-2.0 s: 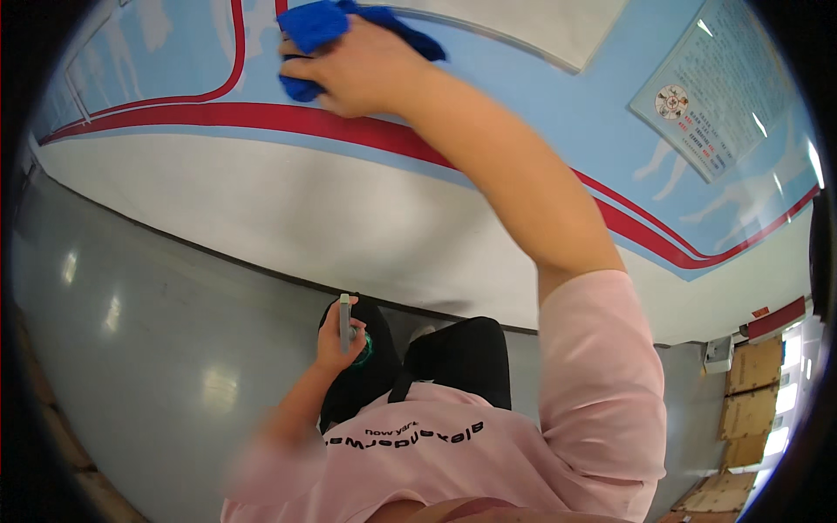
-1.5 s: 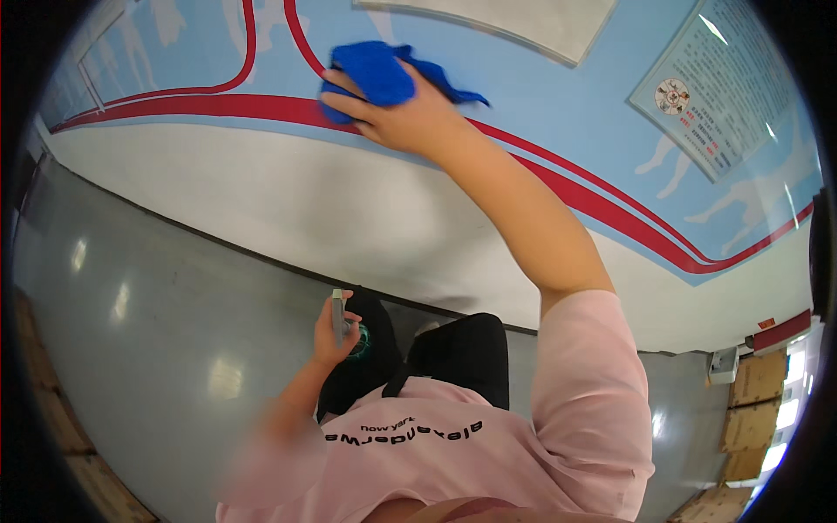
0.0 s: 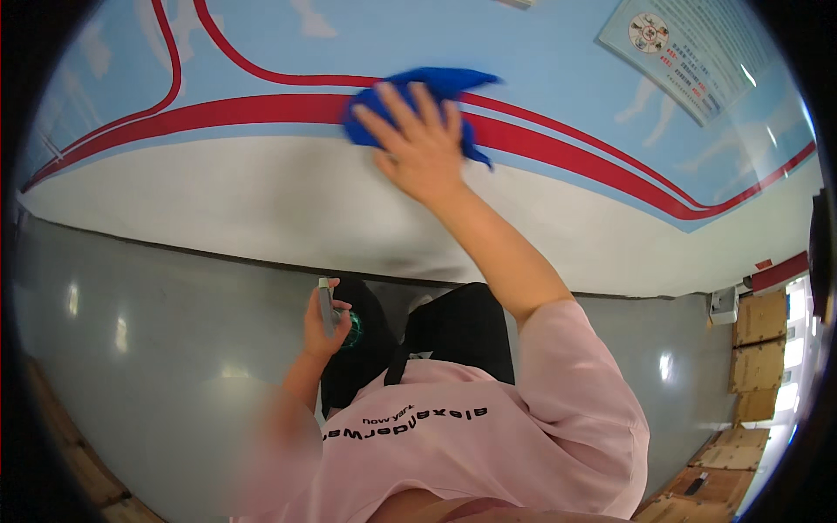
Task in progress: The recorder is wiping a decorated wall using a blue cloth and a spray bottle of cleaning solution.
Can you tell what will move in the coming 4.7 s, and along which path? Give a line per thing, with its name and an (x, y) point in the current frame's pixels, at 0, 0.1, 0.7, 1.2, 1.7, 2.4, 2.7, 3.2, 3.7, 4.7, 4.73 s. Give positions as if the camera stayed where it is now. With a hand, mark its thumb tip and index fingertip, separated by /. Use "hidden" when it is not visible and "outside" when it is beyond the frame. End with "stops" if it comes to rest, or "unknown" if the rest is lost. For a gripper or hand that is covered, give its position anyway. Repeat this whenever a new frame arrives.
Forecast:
blue cloth: (416, 110) (352, 103) (349, 126) (634, 214) (697, 217) (548, 76) (533, 75) (685, 175) (687, 210) (356, 69) (341, 65)
left hand: (344, 313)/(332, 283) (344, 314)/(332, 284) (333, 317)/(321, 288) (330, 308)/(323, 279) (329, 304)/(323, 276) (333, 309)/(322, 281) (329, 311)/(318, 283) (325, 309)/(314, 282) (331, 307)/(322, 279) (341, 309)/(333, 281) (342, 309)/(334, 281)
right hand: (382, 151)/(361, 112) (334, 146)/(304, 118) (348, 164)/(316, 143) (615, 220)/(634, 204) (710, 204)/(714, 205) (500, 103)/(497, 61) (498, 117)/(486, 78) (660, 168)/(688, 157) (691, 195)/(701, 204) (324, 117)/(301, 77) (307, 112)/(282, 75)

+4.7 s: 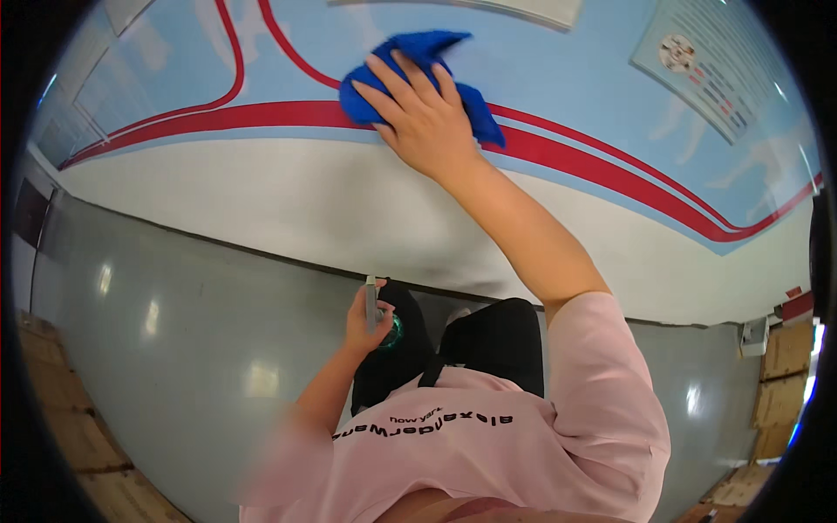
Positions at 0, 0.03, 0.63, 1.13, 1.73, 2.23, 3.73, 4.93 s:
blue cloth: (412, 84) (398, 79) (277, 116) (511, 159) (685, 246) (626, 181) (567, 169) (750, 224)
green spray bottle: (381, 316) (379, 317) (378, 318) (376, 321) (372, 319) (371, 321) (373, 322) (364, 322)
right hand: (381, 127)/(361, 89) (365, 122)/(342, 86) (280, 152)/(263, 134) (484, 191)/(471, 161) (688, 244)/(692, 239) (593, 175)/(632, 162) (533, 189)/(536, 159) (765, 210)/(764, 208)

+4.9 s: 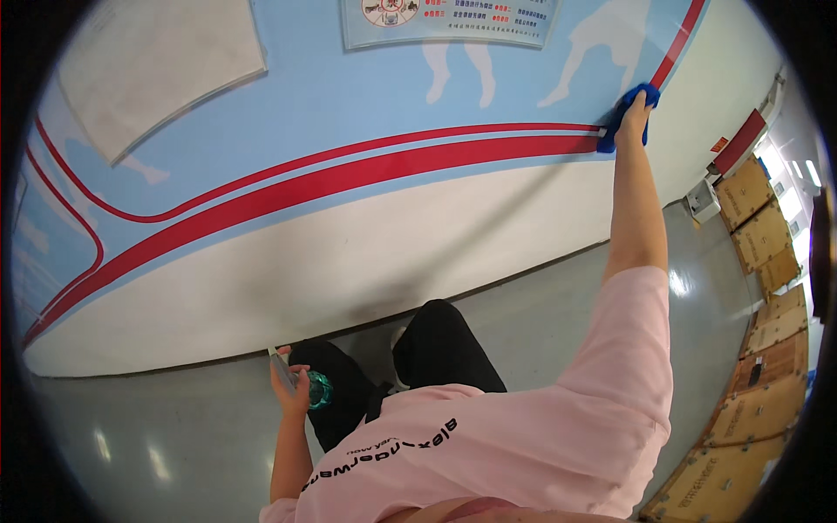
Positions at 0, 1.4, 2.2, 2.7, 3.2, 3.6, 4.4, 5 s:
blue cloth: (632, 112) (642, 24) outside (677, 70) hidden outside (587, 131) (589, 66)
right hand: (641, 90)/(641, 89) outside unknown

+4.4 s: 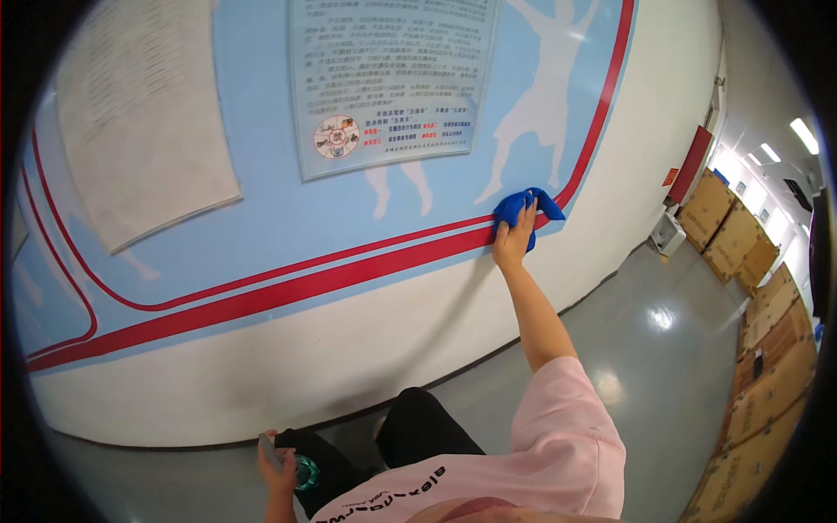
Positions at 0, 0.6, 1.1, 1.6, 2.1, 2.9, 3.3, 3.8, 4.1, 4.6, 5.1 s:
blue cloth: (524, 213) (514, 157) (399, 209) (287, 247) outside (306, 174) (295, 213) (143, 265) (120, 303) (220, 305) (492, 212)
right hand: (501, 222)/(521, 197) (484, 162)/(508, 134) (373, 241)/(360, 209) (282, 278)/(251, 267) unknown

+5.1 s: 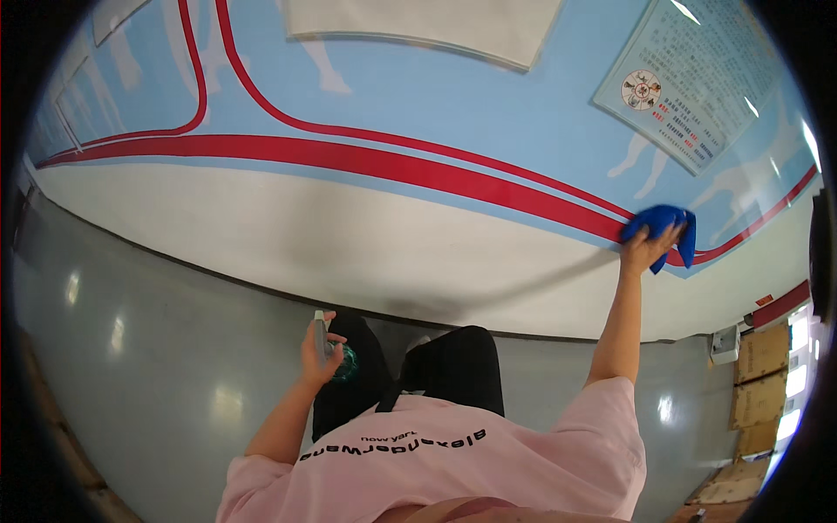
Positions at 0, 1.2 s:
blue cloth: (660, 231) (441, 197)
right hand: (643, 223)/(673, 216) (412, 222)/(405, 190)

